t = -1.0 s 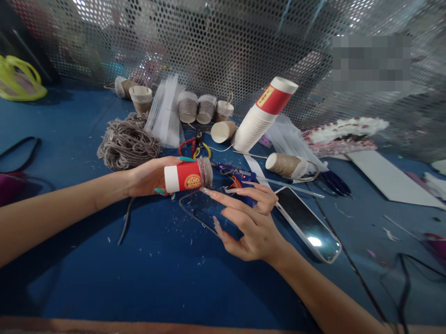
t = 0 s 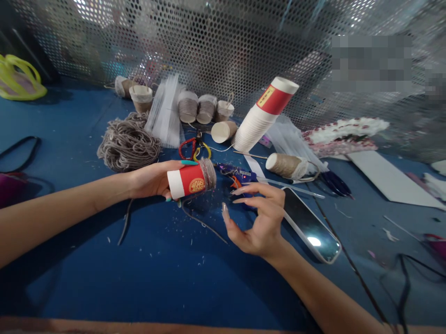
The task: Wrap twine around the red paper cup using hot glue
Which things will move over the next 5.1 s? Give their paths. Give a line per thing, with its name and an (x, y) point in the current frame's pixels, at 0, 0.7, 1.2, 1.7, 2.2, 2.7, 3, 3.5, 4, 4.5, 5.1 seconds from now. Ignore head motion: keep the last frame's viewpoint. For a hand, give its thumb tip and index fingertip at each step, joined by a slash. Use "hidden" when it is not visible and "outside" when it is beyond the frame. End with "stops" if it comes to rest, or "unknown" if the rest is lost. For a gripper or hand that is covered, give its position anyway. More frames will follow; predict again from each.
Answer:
red and white paper cup: (190, 179) (191, 180) (190, 172) stops
left hand: (189, 162)/(197, 176) (185, 177)/(193, 169) (183, 163)/(192, 160) (188, 165)/(194, 168) (181, 160)/(191, 165) (182, 161)/(191, 166) (181, 159)/(190, 168) (186, 163)/(193, 172) (184, 162)/(190, 172) (185, 161)/(191, 172) (184, 159)/(192, 164)
right hand: (227, 211)/(238, 200) (220, 225)/(232, 196) (219, 227)/(226, 199) (218, 214)/(213, 205) (219, 212)/(214, 208) (221, 212)/(215, 209) (226, 213)/(220, 206) (219, 206)/(209, 182) (222, 204)/(207, 189) (220, 205)/(205, 189) (228, 202)/(221, 190)

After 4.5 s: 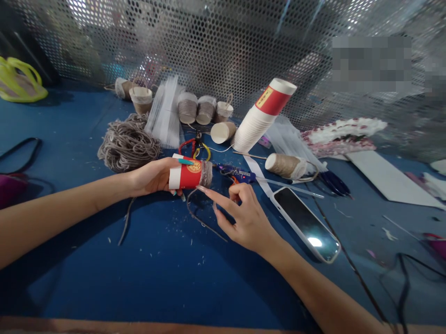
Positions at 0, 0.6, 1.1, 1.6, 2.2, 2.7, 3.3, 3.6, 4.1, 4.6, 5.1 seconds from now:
grey-brown twine strand: (206, 176) (206, 173) (205, 168) (204, 167) (205, 167) (204, 167) (203, 166) (203, 165) (208, 171) stops
left hand: (185, 162)/(190, 173) (183, 160)/(192, 165) (182, 157)/(192, 160) (181, 157)/(191, 160) (182, 158)/(191, 161) (182, 160)/(189, 162) (180, 156)/(189, 162) (180, 156)/(189, 162) (185, 165)/(193, 167) stops
right hand: (220, 206)/(205, 189) (227, 202)/(221, 191) (238, 190)/(236, 176) (238, 189)/(243, 176) (225, 195)/(227, 179) (218, 208)/(214, 190) (238, 183)/(238, 170) (238, 183)/(241, 170) (238, 184)/(242, 174) (237, 185)/(240, 178) (240, 186)/(244, 182)

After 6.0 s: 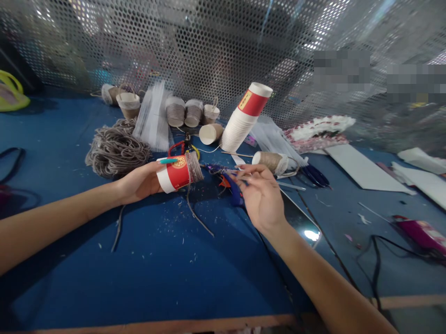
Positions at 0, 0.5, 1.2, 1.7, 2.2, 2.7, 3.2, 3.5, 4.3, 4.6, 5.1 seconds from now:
blue hot glue gun: (228, 178) (228, 178) (227, 175) (235, 168) (231, 175) (231, 176) (231, 176) (231, 175) (234, 172) stops
grey-brown twine strand: (194, 170) (192, 157) (181, 174) (178, 161) (177, 164) (178, 165) (177, 165) (177, 165) (176, 165) (177, 166) (184, 158)
left hand: (172, 163)/(179, 163) (165, 172)/(180, 165) (173, 202)/(190, 174) (175, 198)/(188, 178) (176, 191)/(186, 175) (178, 193)/(187, 175) (177, 192)/(187, 175) (177, 193)/(187, 176) (175, 191)/(189, 176) (176, 194)/(189, 178) (177, 177)/(181, 169)
right hand: (246, 174)/(246, 172) (230, 174)/(244, 177) (220, 183)/(232, 187) (221, 181)/(234, 179) (219, 190)/(236, 184) (218, 191)/(236, 187) (220, 191)/(238, 188) (222, 190)/(239, 189) (224, 187)/(240, 185) (225, 185)/(241, 184) (226, 177)/(243, 177)

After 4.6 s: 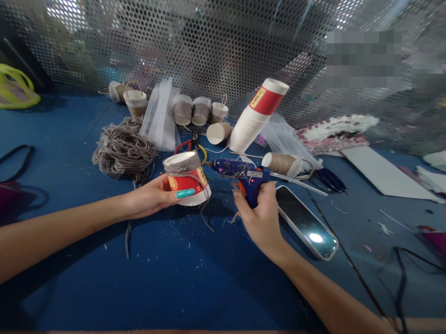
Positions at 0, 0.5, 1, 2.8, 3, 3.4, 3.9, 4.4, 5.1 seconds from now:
red and white paper cup: (186, 178) (186, 175) (187, 190) (184, 185) (184, 184) (183, 182) (184, 180) (195, 190) (188, 183)
grey-brown twine strand: (184, 167) (192, 160) (204, 185) (202, 183) (201, 181) (200, 181) (201, 177) (208, 175) (189, 197)
left hand: (183, 198)/(196, 179) (185, 180)/(188, 170) (186, 171)/(197, 176) (186, 168)/(195, 181) (183, 165)/(192, 180) (182, 163)/(189, 178) (181, 162)/(193, 176) (179, 163)/(203, 190) (190, 209)/(192, 166)
right hand: (234, 189)/(251, 188) (235, 179)/(253, 179) (214, 217)/(235, 207) (216, 233)/(219, 228) (216, 230)/(218, 225) (214, 231)/(219, 228) (226, 223)/(227, 228) (204, 236)/(228, 184) (223, 178)/(249, 181)

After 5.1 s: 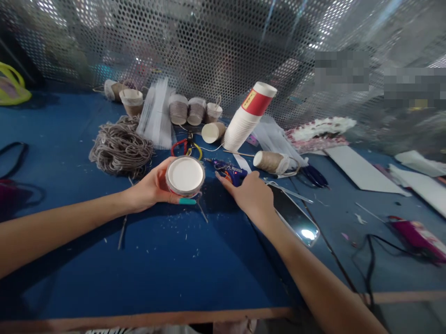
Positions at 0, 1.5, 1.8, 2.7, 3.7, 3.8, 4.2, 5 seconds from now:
red and white paper cup: (185, 179) (183, 177) (183, 178) (183, 177) (182, 168) (182, 164) (185, 172) (188, 186)
blue hot glue gun: (231, 172) (235, 176) (235, 176) (238, 173) (241, 166) (233, 170) stops
grey-brown twine strand: (187, 192) (181, 165) (181, 166) (178, 165) (179, 152) (183, 148) (198, 161) (205, 184)
left hand: (188, 203)/(189, 163) (187, 198)/(195, 180) (187, 197)/(194, 179) (185, 198)/(193, 179) (184, 182)/(186, 166) (180, 179)/(184, 160) (172, 175)/(184, 165) (179, 176)/(192, 176)
right hand: (218, 175)/(242, 178) (225, 191)/(236, 197) (225, 190)/(234, 195) (230, 188)/(238, 194) (227, 170)/(240, 178) (228, 172)/(242, 179) (225, 188)/(246, 172) (216, 221)/(220, 212)

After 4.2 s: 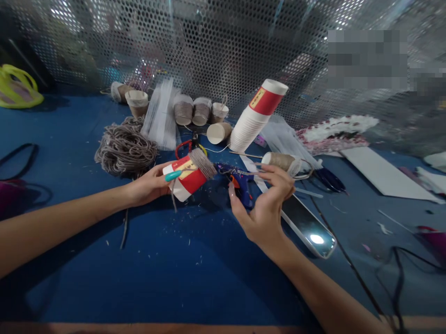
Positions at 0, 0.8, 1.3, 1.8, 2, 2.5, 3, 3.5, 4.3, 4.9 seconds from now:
red and white paper cup: (189, 174) (192, 189) (193, 194) (192, 191) (192, 188) (190, 180) (190, 179) (189, 178) stops
grey-brown twine strand: (202, 162) (209, 187) (211, 198) (210, 193) (209, 189) (206, 182) (205, 179) stops
left hand: (174, 178)/(188, 167) (182, 178)/(196, 178) (186, 185)/(200, 179) (188, 175)/(198, 176) (190, 170)/(198, 177) (186, 163)/(197, 173) (184, 161)/(194, 170) (184, 161)/(193, 172) (185, 160)/(192, 169) (182, 159)/(186, 168)
right hand: (230, 191)/(253, 175) (220, 227)/(225, 218) (227, 238)/(234, 214) (228, 235)/(238, 227) (217, 226)/(218, 216) (223, 227)/(227, 231) (221, 223)/(225, 226) (212, 222)/(215, 217) (223, 225)/(224, 229) (215, 225)/(218, 226)

